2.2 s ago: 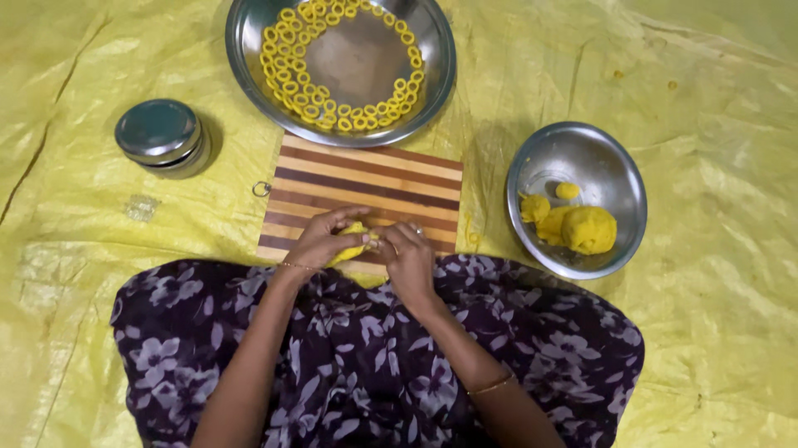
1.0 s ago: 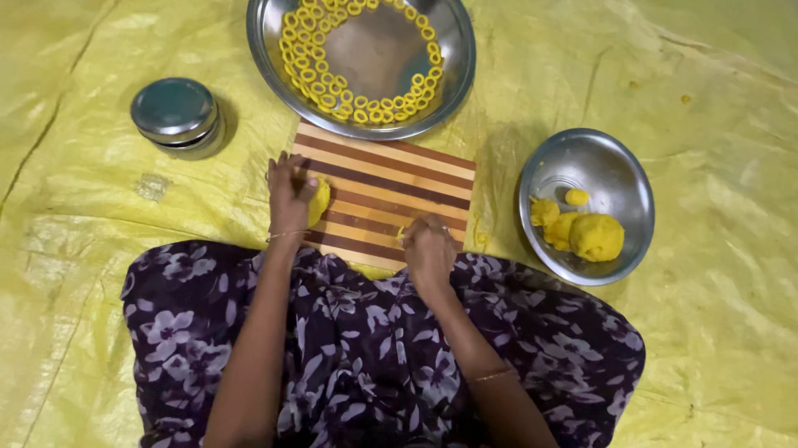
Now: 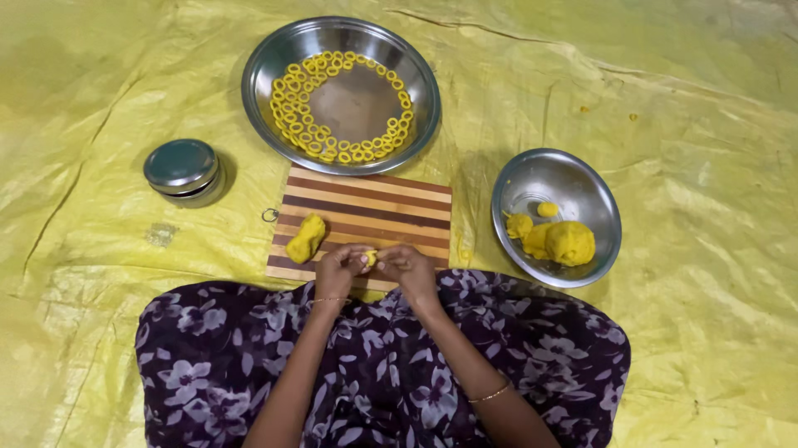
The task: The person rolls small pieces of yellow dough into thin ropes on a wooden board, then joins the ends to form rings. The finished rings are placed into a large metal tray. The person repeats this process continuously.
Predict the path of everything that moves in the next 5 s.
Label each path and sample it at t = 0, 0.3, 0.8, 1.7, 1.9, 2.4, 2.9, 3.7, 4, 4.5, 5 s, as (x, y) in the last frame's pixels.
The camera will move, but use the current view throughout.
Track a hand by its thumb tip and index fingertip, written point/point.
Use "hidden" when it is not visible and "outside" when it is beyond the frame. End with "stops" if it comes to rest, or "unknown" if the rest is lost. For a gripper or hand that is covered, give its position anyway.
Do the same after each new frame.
small piece of yellow dough: (370, 258) (377, 257) (367, 255) (429, 222) (439, 222) (386, 269) hidden hidden hidden (374, 288) (405, 235)
left hand: (365, 257)/(369, 247) (370, 258)/(369, 245) (364, 252)/(365, 248) (423, 219)/(424, 179) (437, 214)/(423, 176) (399, 275)/(380, 236) (439, 198)/(423, 167) (426, 231)/(418, 195) (447, 197)/(442, 168) (371, 313)/(374, 267) (435, 201)/(425, 168)
right hand: (376, 264)/(378, 252) (376, 269)/(380, 247) (391, 258)/(379, 244) (441, 220)/(441, 210) (452, 227)/(452, 220) (401, 282)/(435, 232) (419, 270)/(434, 236) (420, 262)/(438, 229) (421, 274)/(434, 238) (422, 270)/(440, 233) (418, 282)/(432, 242)

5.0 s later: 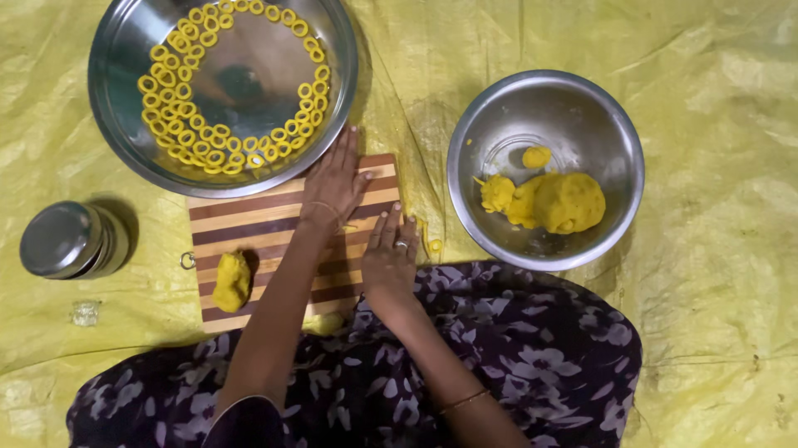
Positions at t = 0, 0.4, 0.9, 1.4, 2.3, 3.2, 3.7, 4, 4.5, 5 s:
small piece of yellow dough: (348, 227) (320, 293) (321, 296) (350, 224) hidden (351, 252) (347, 258) (322, 254) (334, 223) (325, 266)
left hand: (373, 171)/(351, 129) (328, 300)/(320, 248) (328, 319)/(316, 267) (374, 174)/(347, 129) (365, 178)/(341, 140) (357, 219)/(327, 179) (342, 249)/(314, 210) (310, 311)/(285, 266) (335, 225)/(306, 183) (327, 327)/(308, 276)
right hand: (383, 273)/(388, 221) (380, 265)/(387, 218) (377, 262)/(385, 214) (382, 267)/(385, 216) (379, 264)/(385, 218) (381, 262)/(387, 216) (381, 262)/(388, 216) (381, 262)/(387, 215) (383, 259)/(388, 213) (367, 257)/(391, 216)

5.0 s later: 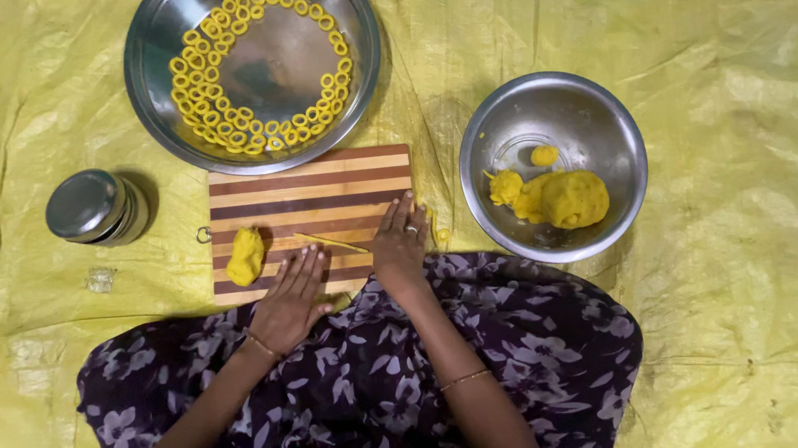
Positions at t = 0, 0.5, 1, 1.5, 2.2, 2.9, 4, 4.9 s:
small piece of yellow dough: (334, 243) (350, 207) (332, 251) (362, 189) (333, 247) (364, 252) (340, 248) (331, 251)
left hand: (332, 301)/(318, 252) (358, 215)/(332, 172) (334, 305)/(320, 257) (363, 163)/(346, 134) (366, 295)/(356, 247) (375, 266)/(354, 220) (335, 273)/(345, 267) (308, 263)/(309, 251)
right hand: (374, 240)/(399, 202) (390, 245)/(399, 200) (390, 245)/(399, 201) (394, 245)/(401, 201) (395, 246)/(404, 199) (397, 231)/(400, 199) (384, 252)/(384, 252) (350, 256)/(343, 245)

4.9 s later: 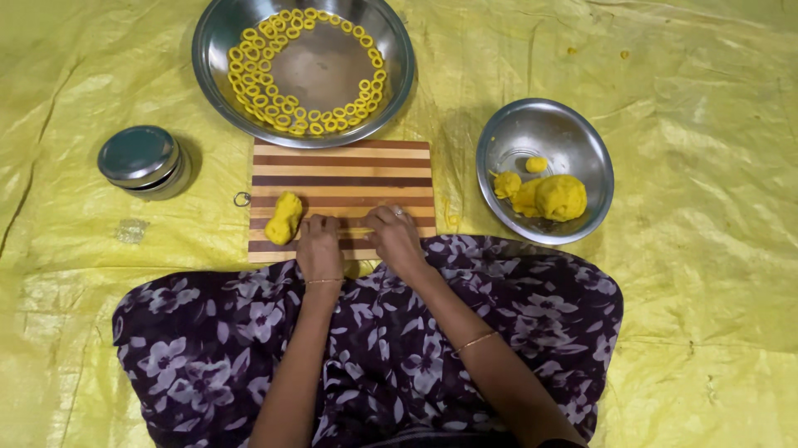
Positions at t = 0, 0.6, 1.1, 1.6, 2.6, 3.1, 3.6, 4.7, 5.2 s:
left hand: (329, 238)/(334, 226) (350, 234)/(350, 219) (355, 236)/(355, 233) (344, 227)/(349, 221) (356, 228)/(354, 217) (358, 227)/(360, 219) (351, 229)/(358, 223) stops
right hand: (369, 235)/(363, 226) (368, 222)/(370, 212) (371, 221)/(369, 214) (367, 226)/(367, 217) (369, 224)/(372, 198) (373, 221)/(376, 197) stops

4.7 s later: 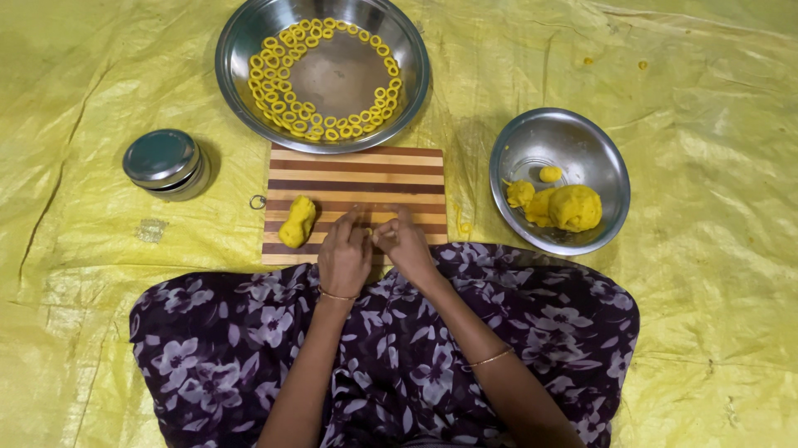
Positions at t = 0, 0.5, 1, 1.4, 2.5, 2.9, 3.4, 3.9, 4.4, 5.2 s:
small piece of yellow dough: (370, 231) (371, 234) (365, 229) (358, 225) (360, 235) (365, 231) (362, 229) (357, 233) (355, 230) (347, 228)
left hand: (366, 238)/(362, 234) (364, 236)/(365, 236) (358, 231)/(364, 230) (349, 227)/(351, 228) (354, 229)/(357, 226) (353, 230)/(360, 230) (359, 235)/(364, 228) (342, 222)/(361, 222) stops
right hand: (378, 235)/(387, 205) (380, 234)/(389, 206) (395, 225)/(399, 200) (392, 230)/(371, 216) (367, 236)/(364, 227) (374, 232)/(372, 221) (374, 230)/(371, 217) (375, 226)/(375, 213) stops

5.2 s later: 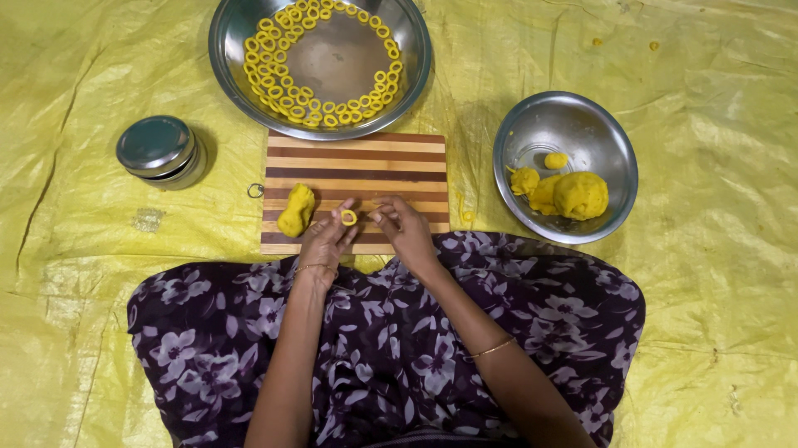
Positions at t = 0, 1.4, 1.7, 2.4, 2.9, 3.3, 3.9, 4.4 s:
small piece of yellow dough: (348, 217) (363, 220) (364, 221) (366, 225) (357, 217) (362, 212) (359, 205) (318, 84)
left hand: (337, 210)/(352, 217) (356, 220)/(354, 213) (356, 221)/(354, 216) (360, 227)/(360, 222) (350, 220)/(354, 218) (352, 215)/(356, 210) (352, 213)/(353, 210) (319, 99)/(313, 101)
right hand: (376, 216)/(377, 201) (371, 222)/(367, 213) (371, 221)/(366, 213) (372, 221)/(366, 211) (377, 216)/(376, 198) (382, 214)/(363, 198) (385, 194)/(375, 183) (385, 202)/(378, 193)

